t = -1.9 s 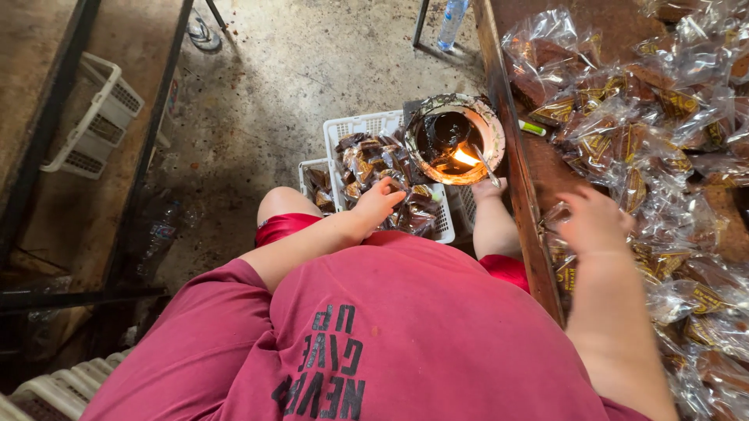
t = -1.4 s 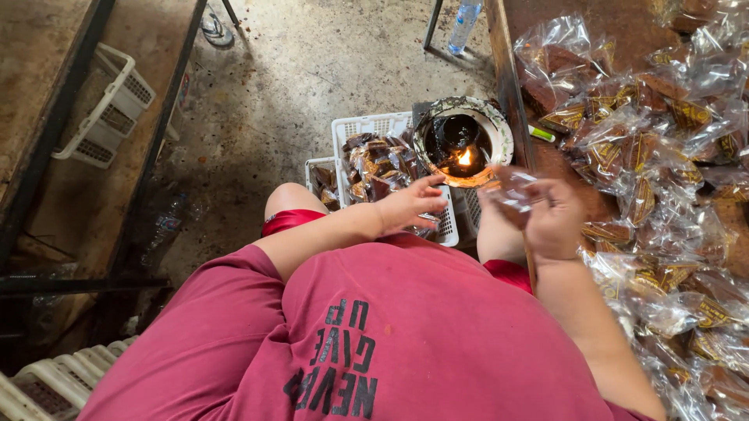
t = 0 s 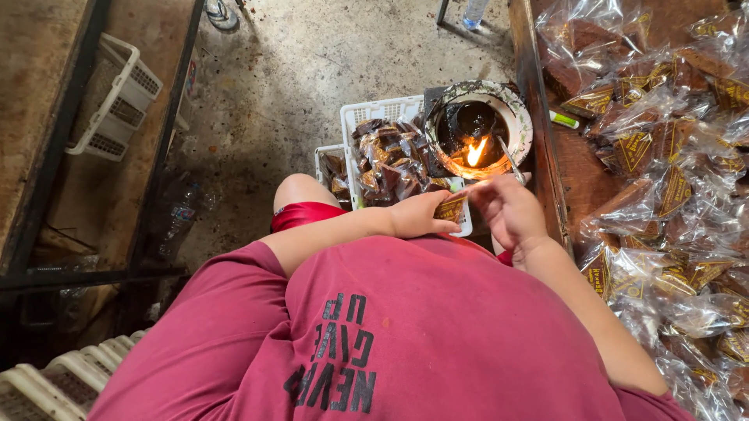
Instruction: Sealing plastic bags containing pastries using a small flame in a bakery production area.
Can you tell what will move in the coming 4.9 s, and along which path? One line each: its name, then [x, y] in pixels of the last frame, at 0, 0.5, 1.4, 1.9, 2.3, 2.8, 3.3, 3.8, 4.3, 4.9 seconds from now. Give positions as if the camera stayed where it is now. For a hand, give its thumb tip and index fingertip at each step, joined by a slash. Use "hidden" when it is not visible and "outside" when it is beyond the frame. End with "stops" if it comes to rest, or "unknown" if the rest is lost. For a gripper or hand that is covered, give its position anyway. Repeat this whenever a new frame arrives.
triangular pastry in clear bag: [452, 206] [469, 187] [411, 172] hidden hidden hidden hidden hidden hidden hidden
triangular pastry in clear bag: [627, 201] [627, 201] [627, 201] [540, 208] [457, 209] [458, 218] [448, 208] [473, 187] [442, 196] [413, 179]
triangular pastry in clear bag: hidden hidden hidden [634, 231] [634, 231] [634, 231] [634, 231] [634, 231] [634, 231] [657, 222]
left hand: [459, 235]/[454, 209] [454, 210]/[453, 204] [419, 180]/[410, 177] [448, 204]/[449, 182] [448, 212]/[451, 195] [455, 221]/[456, 196] [455, 214]/[455, 187] [427, 177]/[436, 165] [436, 197]/[435, 204] [416, 190]/[408, 169]
right hand: [487, 179]/[480, 184] [470, 161]/[471, 165] [542, 185]/[548, 181] [546, 199]/[550, 173] [485, 202]/[509, 165] [473, 201]/[471, 207] [453, 196]/[452, 199] [479, 163]/[478, 169] [464, 185]/[465, 196] [607, 224]/[614, 198]

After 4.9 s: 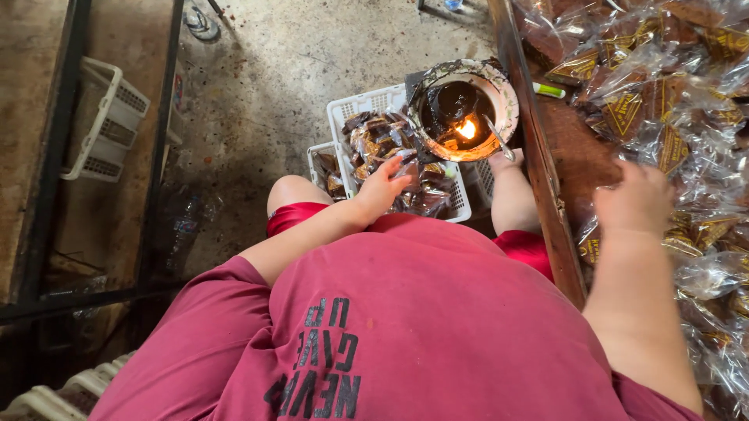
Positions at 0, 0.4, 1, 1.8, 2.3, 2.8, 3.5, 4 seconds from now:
triangular pastry in clear bag: [656, 185] [672, 176] [438, 200] [437, 181] [442, 186] [441, 203] [441, 191] [462, 168]
left hand: [407, 178]/[399, 157] [412, 173]/[416, 167] [446, 194]/[454, 169] [436, 188]/[432, 164] [441, 189]/[435, 173] [438, 189]/[430, 188] [447, 212]/[443, 191] [438, 192]/[441, 179]
right hand: [607, 193]/[612, 165] [646, 158]/[665, 160] [446, 207]/[454, 165] [459, 191]/[464, 197] [470, 184]/[476, 189] [467, 185]/[491, 173] [484, 158]/[474, 157] [465, 138]/[463, 148]

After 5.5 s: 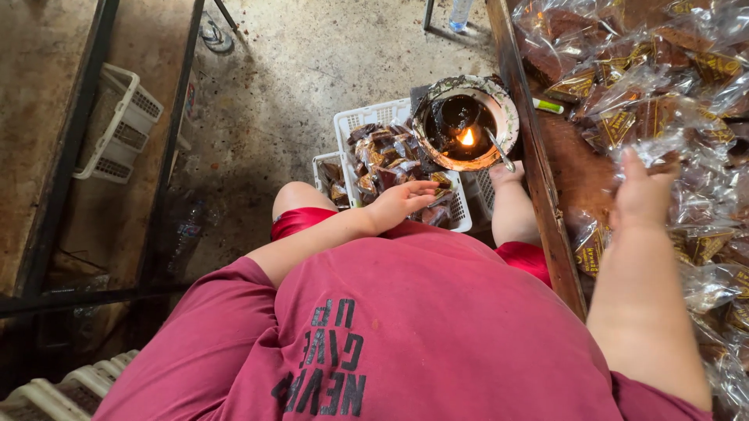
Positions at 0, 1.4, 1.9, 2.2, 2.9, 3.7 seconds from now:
triangular pastry in clear bag: [650, 158] [448, 208] [438, 197] [449, 194] [432, 189] [396, 188]
left hand: [433, 199]/[439, 188] [437, 205]/[443, 183] [440, 207]/[444, 194] [417, 171]/[419, 147] [430, 199]/[437, 179] [377, 186]/[375, 175]
right hand: [622, 152]/[645, 164] [461, 200]/[465, 207] [435, 203]/[434, 203] [448, 185]/[447, 190] [437, 195]/[439, 202] [569, 171]/[572, 167]

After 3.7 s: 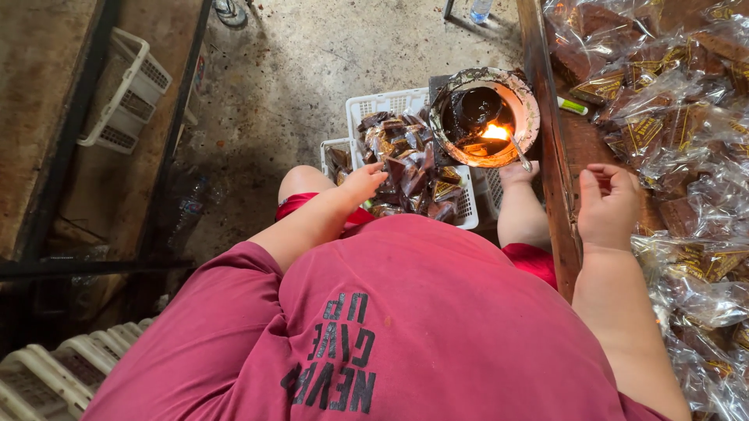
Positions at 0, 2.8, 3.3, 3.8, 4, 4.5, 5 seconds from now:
left hand: [385, 174]/[383, 163] [10, 355]/outside unknown
right hand: [586, 173]/[590, 169] [539, 197]/[567, 181] [538, 195]/[551, 180] [535, 198]/[552, 178] [530, 199]/[549, 181] [532, 201]/[552, 182] [536, 199]/[555, 186]

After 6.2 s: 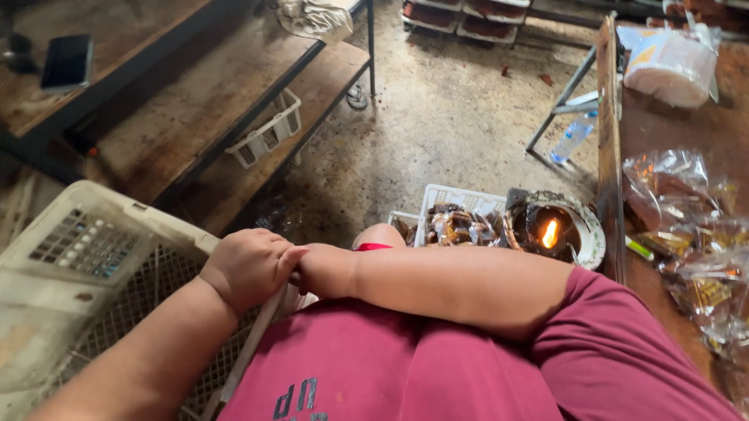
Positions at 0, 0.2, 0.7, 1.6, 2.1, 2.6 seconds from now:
large empty white plastic crate: [117, 316] [124, 304] [142, 272] [347, 151] [361, 123] [359, 83]
left hand: [299, 255]/[287, 264] [297, 257]/[283, 266] [186, 251]/[193, 249] [524, 358]/[488, 323] [394, 184]/[402, 182] [232, 60]/[233, 30]
right hand: [275, 283]/[281, 268] [286, 287]/[286, 257] [288, 279]/[292, 266] [453, 216]/[440, 235] [509, 186]/[494, 180] [589, 146]/[599, 129]

